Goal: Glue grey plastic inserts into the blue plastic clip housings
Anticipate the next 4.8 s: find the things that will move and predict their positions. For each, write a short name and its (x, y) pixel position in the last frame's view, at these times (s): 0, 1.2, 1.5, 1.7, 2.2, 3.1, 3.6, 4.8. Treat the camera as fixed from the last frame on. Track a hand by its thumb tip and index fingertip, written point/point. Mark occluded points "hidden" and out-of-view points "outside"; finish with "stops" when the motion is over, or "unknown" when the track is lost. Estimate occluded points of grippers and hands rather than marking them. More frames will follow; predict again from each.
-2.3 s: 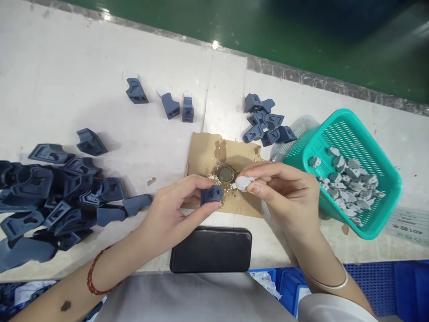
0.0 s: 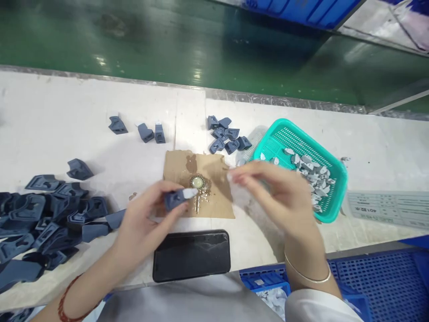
blue clip housing: (174, 199) (134, 148) stops
grey plastic insert: (190, 192) (149, 145) stops
blue clip housing: (79, 169) (68, 176) (107, 183) (145, 201) (152, 197) (176, 202) (177, 203) (171, 199)
grey plastic insert: hidden (289, 169) (263, 187) (251, 182) (226, 183) (210, 185) (193, 198) (186, 191)
left hand: (181, 200)/(179, 193) (80, 171)/(85, 169) (106, 180)/(97, 156) (155, 197)/(153, 191) (158, 197)/(170, 184) (182, 208)/(185, 199) (184, 209)/(185, 201) (174, 200)/(176, 194)
right hand: (242, 178)/(230, 178) (300, 173)/(295, 166) (263, 196)/(264, 183) (246, 190)/(249, 181) (218, 187)/(222, 182) (200, 188)/(203, 185) (188, 200)/(190, 196) (208, 195)/(201, 193)

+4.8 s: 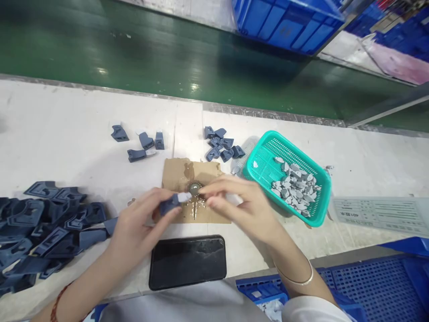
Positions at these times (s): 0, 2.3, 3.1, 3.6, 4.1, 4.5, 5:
blue clip housing: (170, 204) (141, 159) stops
grey plastic insert: (184, 197) (152, 151) stops
blue clip housing: (112, 224) (123, 224) (138, 230) (139, 224) (156, 217) (169, 206) (173, 211)
grey plastic insert: hidden (231, 182) (216, 186) (198, 192) (195, 191) (201, 191) (185, 204)
left hand: (173, 205)/(175, 199) (120, 229)/(123, 214) (144, 234)/(143, 219) (150, 227)/(150, 211) (165, 221)/(165, 211) (178, 213)/(187, 200) (181, 216)/(183, 208)
right hand: (205, 199)/(199, 198) (232, 182)/(223, 179) (215, 183)/(213, 182) (201, 195)/(196, 194) (196, 196)/(191, 195) (201, 191)/(201, 187) (187, 207)/(183, 203)

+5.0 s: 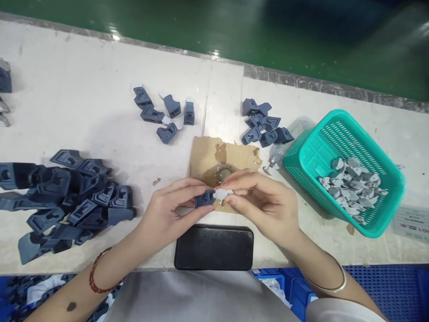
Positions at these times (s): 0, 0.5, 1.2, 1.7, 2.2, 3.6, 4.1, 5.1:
blue clip housing: (204, 199) (203, 199) (206, 208) (120, 125) (115, 125) stops
grey plastic insert: (222, 193) (215, 196) (225, 207) (134, 118) stops
blue clip housing: (121, 196) (121, 196) (121, 196) (121, 196) (113, 198) (201, 180) (204, 186) (205, 192)
grey plastic insert: hidden hidden hidden hidden hidden (241, 175) (227, 178) (218, 188)
left hand: (212, 204)/(215, 196) (210, 205)/(212, 198) (207, 207)/(214, 199) (133, 143)/(117, 116) (113, 195)/(116, 174) (202, 188)/(212, 177) (204, 194)/(213, 182) (209, 199)/(213, 190)
right hand: (225, 197)/(221, 193) (218, 200)/(214, 200) (243, 210)/(237, 205) (336, 166)/(331, 158) unknown

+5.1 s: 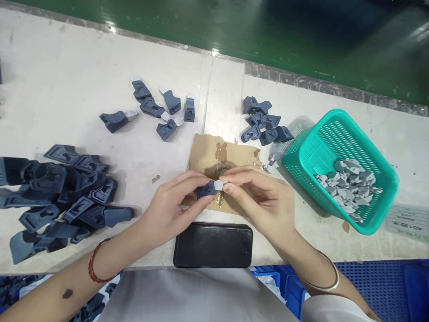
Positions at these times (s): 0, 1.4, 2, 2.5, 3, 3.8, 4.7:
blue clip housing: (205, 190) (40, 131) (44, 132) stops
grey plastic insert: (219, 185) (62, 124) (66, 123) stops
blue clip housing: hidden hidden hidden (200, 185) (211, 176) (211, 180) (204, 175)
grey plastic insert: hidden hidden (327, 181) (343, 178) (261, 172) (238, 167) (230, 174)
left hand: (209, 196)/(213, 187) (53, 129)/(39, 116) unknown
right hand: (223, 186)/(220, 184) (321, 180)/(323, 176) (323, 178)/(323, 180) (331, 184)/(348, 163) (262, 171)/(254, 167) (240, 161)/(240, 169) (231, 168)/(235, 180)

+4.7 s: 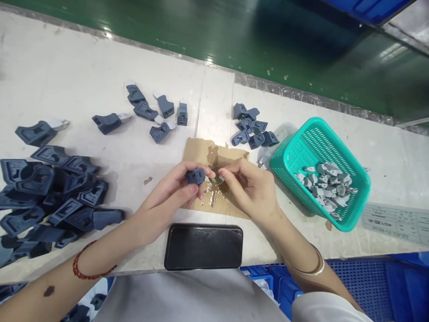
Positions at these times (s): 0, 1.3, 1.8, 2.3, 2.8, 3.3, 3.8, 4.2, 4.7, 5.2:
blue clip housing: (196, 176) (204, 187) (203, 188) (199, 192) (196, 191) (162, 153) (157, 143) stops
grey plastic insert: (221, 176) (221, 182) (216, 184) (213, 188) (209, 187) (177, 148) (172, 138) stops
blue clip housing: (82, 165) (82, 165) (82, 165) (82, 165) (82, 165) (82, 165) (78, 171) (76, 175) (94, 160) (180, 201)
grey plastic insert: hidden hidden hidden hidden hidden hidden hidden hidden (268, 171) (243, 176)
left hand: (200, 180)/(211, 176) (207, 192)/(214, 185) (208, 192)/(213, 186) (205, 193)/(206, 194) (201, 193)/(205, 192) (171, 156)/(171, 143) (123, 161)/(116, 138) (93, 177)/(83, 156) (114, 165)/(112, 147) (190, 171)/(194, 198)
right hand: (222, 170)/(225, 181) (223, 169)/(228, 186) (217, 176)/(222, 191) (214, 179)/(216, 189) (211, 185)/(218, 200) (305, 160)/(297, 163) (300, 176)/(294, 176) (318, 153)/(314, 148) (262, 173)/(264, 166) (241, 175)/(239, 173)

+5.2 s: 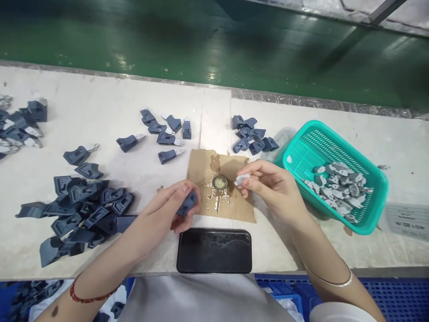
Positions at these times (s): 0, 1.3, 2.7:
blue clip housing: (187, 203) (199, 203) (203, 203)
grey plastic insert: (242, 180) (223, 183) (211, 199)
left hand: (194, 178)/(200, 202) (211, 207)/(213, 204) (215, 206)/(208, 211)
right hand: (239, 179)/(239, 178) (224, 187)/(219, 187) (212, 204)/(214, 204)

